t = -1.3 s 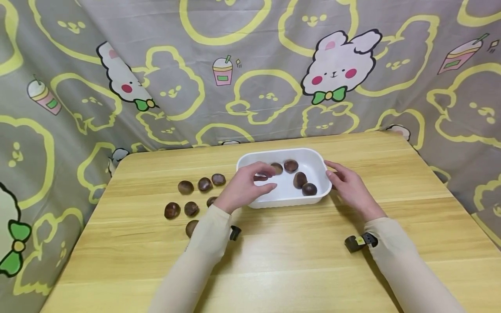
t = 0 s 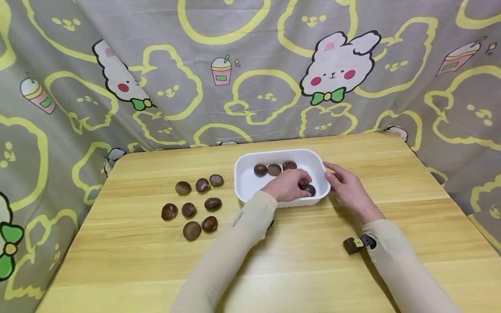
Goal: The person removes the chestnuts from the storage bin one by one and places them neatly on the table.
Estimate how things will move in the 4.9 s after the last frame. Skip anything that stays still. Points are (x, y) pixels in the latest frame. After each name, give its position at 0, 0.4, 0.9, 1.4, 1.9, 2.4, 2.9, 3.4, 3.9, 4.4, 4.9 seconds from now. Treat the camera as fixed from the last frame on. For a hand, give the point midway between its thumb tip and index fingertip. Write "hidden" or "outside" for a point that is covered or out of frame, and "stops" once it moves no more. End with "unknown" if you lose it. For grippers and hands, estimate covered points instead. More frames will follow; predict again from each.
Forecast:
dark brown chestnut: (309, 190) (311, 192) (311, 192) (311, 192) (310, 193) (310, 192) (306, 188) (287, 181) (269, 178) (250, 180) (232, 186)
left hand: (313, 190) (314, 192) (315, 194) (315, 195) (315, 195) (314, 195) (311, 190) (293, 183) (274, 179) (253, 180) (236, 187)

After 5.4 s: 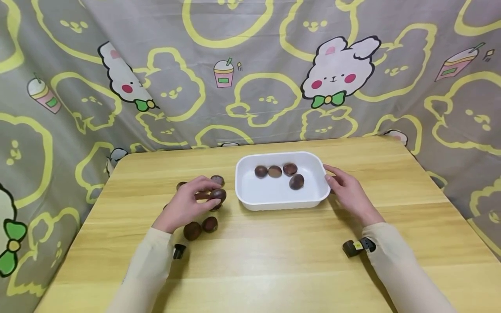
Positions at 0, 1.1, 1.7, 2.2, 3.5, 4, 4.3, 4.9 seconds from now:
dark brown chestnut: (218, 196) (166, 220) (164, 235) stops
left hand: (220, 197) (168, 221) (165, 236) (167, 236) (164, 228) (190, 205) (209, 195) (250, 176)

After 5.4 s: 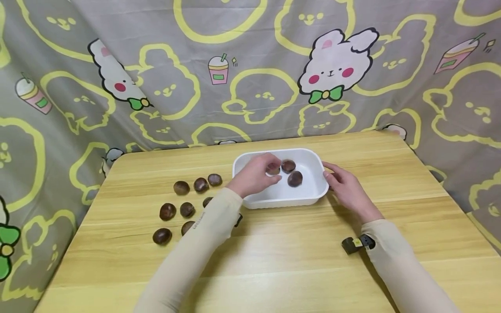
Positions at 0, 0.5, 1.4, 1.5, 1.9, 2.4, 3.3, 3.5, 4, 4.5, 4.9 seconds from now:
dark brown chestnut: (295, 178) (295, 178) (296, 179) (296, 178) (297, 179) (296, 179) (270, 172) (264, 171) (250, 178) (229, 177) (211, 184)
left hand: (282, 172) (296, 176) (297, 179) (298, 180) (296, 182) (297, 181) (275, 174) (269, 175) (254, 178) (232, 179) (214, 186)

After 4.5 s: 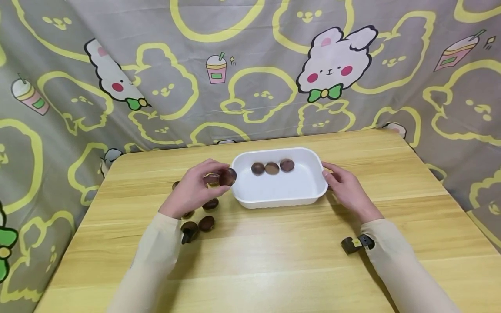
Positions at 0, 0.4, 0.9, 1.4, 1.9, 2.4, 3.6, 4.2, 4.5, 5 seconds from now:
dark brown chestnut: (228, 177) (210, 184) (204, 223) (205, 246) (207, 249) stops
left hand: (231, 179) (213, 186) (205, 226) (206, 250) (208, 255) (208, 254) (216, 196) (248, 166) (256, 165) (261, 166)

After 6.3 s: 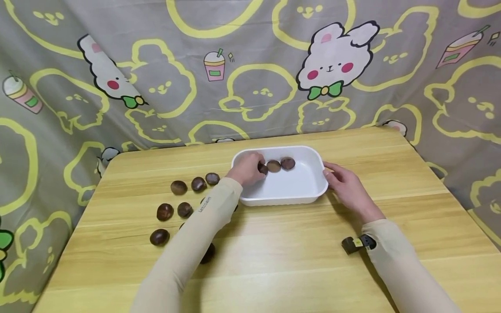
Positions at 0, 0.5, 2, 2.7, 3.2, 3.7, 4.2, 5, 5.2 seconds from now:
dark brown chestnut: (261, 168) (262, 169) (190, 170) (154, 185) (155, 193) stops
left hand: (265, 171) (266, 171) (193, 169) (155, 184) (156, 193) (158, 192) (155, 188) (188, 163) (205, 162)

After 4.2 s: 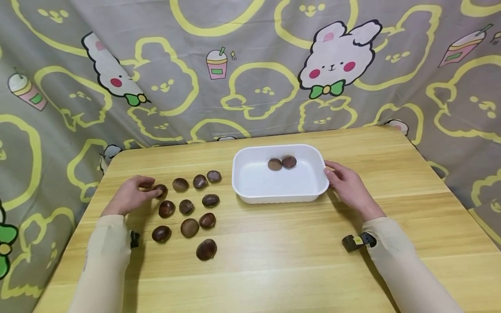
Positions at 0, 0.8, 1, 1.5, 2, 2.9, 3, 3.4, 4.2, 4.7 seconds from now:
light brown chestnut: (275, 164) (275, 164) (275, 164) (275, 164) (275, 164) (277, 164) (277, 165) (276, 169) (277, 175) (283, 167)
left hand: (157, 186) (190, 161) (207, 160) (257, 162) (280, 162) (280, 165) (278, 165) (279, 168) (278, 175) (285, 169)

